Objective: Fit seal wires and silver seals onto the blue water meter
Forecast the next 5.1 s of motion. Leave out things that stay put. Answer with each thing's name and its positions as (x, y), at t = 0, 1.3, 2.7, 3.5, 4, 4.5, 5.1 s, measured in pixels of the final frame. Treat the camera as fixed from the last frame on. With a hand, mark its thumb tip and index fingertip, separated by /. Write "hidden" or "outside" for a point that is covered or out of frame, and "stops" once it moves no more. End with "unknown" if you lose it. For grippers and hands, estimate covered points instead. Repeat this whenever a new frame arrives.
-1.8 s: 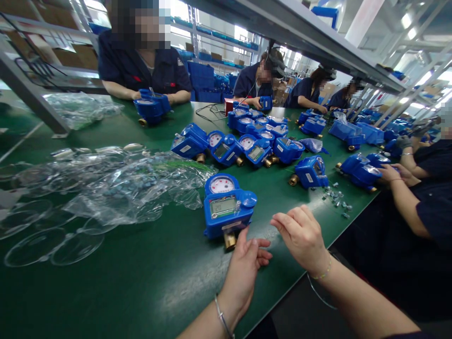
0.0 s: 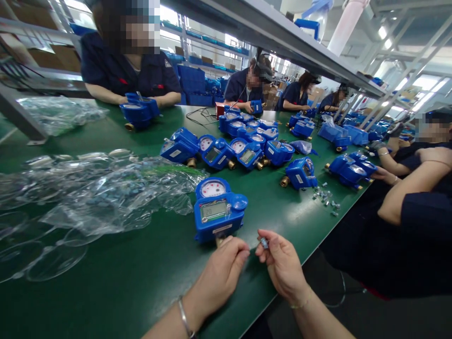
small silver seal: (264, 243) (257, 246) (255, 246) (248, 250) (246, 249) (247, 254) (250, 252)
left hand: (245, 253)/(247, 255) (242, 256)/(240, 267) (245, 255)/(248, 264) (247, 251)/(248, 252) (245, 252)/(249, 258) (245, 253)/(248, 263) (248, 251)/(251, 259)
right hand: (273, 236)/(260, 234) (264, 243)/(253, 239) (259, 251)/(262, 234) (250, 263)/(256, 243) (252, 256)/(247, 261) (252, 263)/(245, 262) (254, 249)/(252, 265)

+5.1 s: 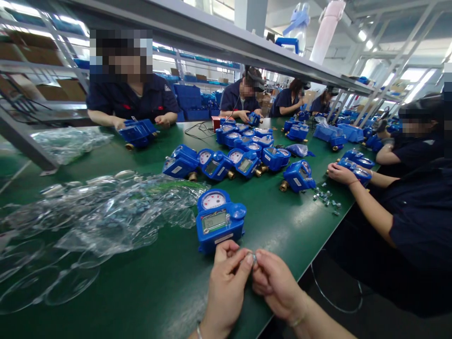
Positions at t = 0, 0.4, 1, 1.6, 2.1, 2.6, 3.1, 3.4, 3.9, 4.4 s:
small silver seal: (254, 258) (255, 268) (254, 272) (243, 296) (242, 290) (241, 282) (240, 276) (241, 276) (238, 272) (237, 267)
thin green seal wire: hidden (248, 250) (242, 261) (235, 274) (236, 271) (235, 266) (234, 263) hidden hidden hidden
left hand: (250, 257)/(255, 264) (251, 258)/(253, 285) (254, 267)/(254, 287) (241, 284)/(237, 311) (241, 280)/(247, 299) (239, 273)/(243, 293) (237, 269)/(240, 289) (235, 268)/(236, 288) (233, 265)/(234, 283) (232, 263)/(237, 277)
right hand: (257, 255)/(256, 270) (262, 271)/(259, 280) (258, 260)/(259, 269) (250, 306)/(246, 309) (248, 296)/(245, 303) (244, 287)/(244, 300) (243, 279)/(243, 292) (245, 283)/(242, 285) (241, 277)/(238, 277) (240, 270)/(240, 278)

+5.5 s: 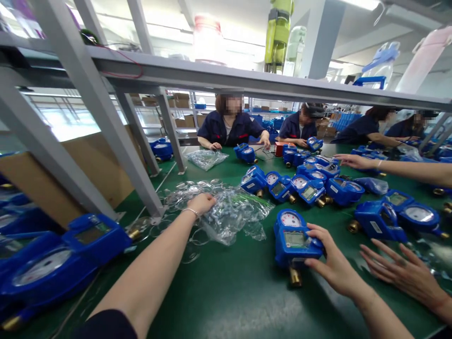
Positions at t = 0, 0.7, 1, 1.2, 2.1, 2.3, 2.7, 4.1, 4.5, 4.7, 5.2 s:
blue water meter: (295, 242) (295, 241) (295, 241) (295, 241) (303, 236) (305, 230) (305, 232) (300, 231) stops
thin green seal wire: hidden hidden hidden hidden hidden hidden hidden (306, 265) (331, 267) (330, 263) (326, 259)
clear plastic bag of seals and wires: (230, 212) (218, 215) (214, 216) (215, 213) (221, 215) stops
left hand: (217, 199)/(212, 200) (207, 192)/(202, 193) (227, 217)/(226, 210) (227, 222)/(229, 218) (281, 238)/(307, 233) (304, 254)/(318, 237) (321, 259)/(333, 237) (293, 269)/(294, 275) (319, 272)/(321, 269) (321, 267)/(322, 263) (321, 266)/(323, 263)
right hand: (309, 257)/(308, 236) (308, 261)/(325, 236) (290, 285)/(293, 267) (244, 256)/(238, 241) (339, 313)/(321, 284) (309, 293)/(306, 278) (309, 292)/(307, 286) (331, 278)/(326, 274) (352, 275)/(348, 274) (350, 271)/(346, 270) (345, 266)/(340, 267)

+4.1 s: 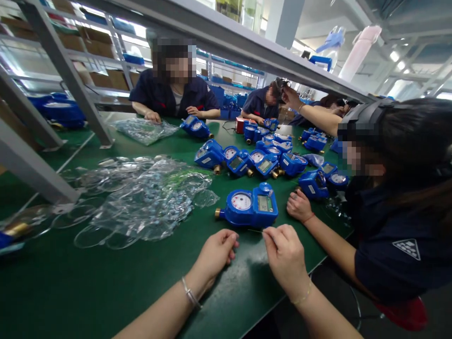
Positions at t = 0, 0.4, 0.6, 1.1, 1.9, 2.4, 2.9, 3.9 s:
thin green seal wire: (251, 231) (272, 229) (271, 226) (269, 224) (263, 224) hidden hidden (269, 232)
left hand: (239, 237)/(240, 242) (263, 235)/(265, 233) (265, 231)/(266, 228) (265, 230)/(267, 228) (264, 229)/(268, 227) (247, 256)/(247, 263) unknown
right hand: (269, 236)/(266, 234) (285, 230)/(283, 231) (284, 228)/(283, 228) (282, 225)/(279, 227) (271, 225)/(270, 229) (280, 235)/(274, 226) (285, 231)/(274, 230) (282, 235)/(278, 229)

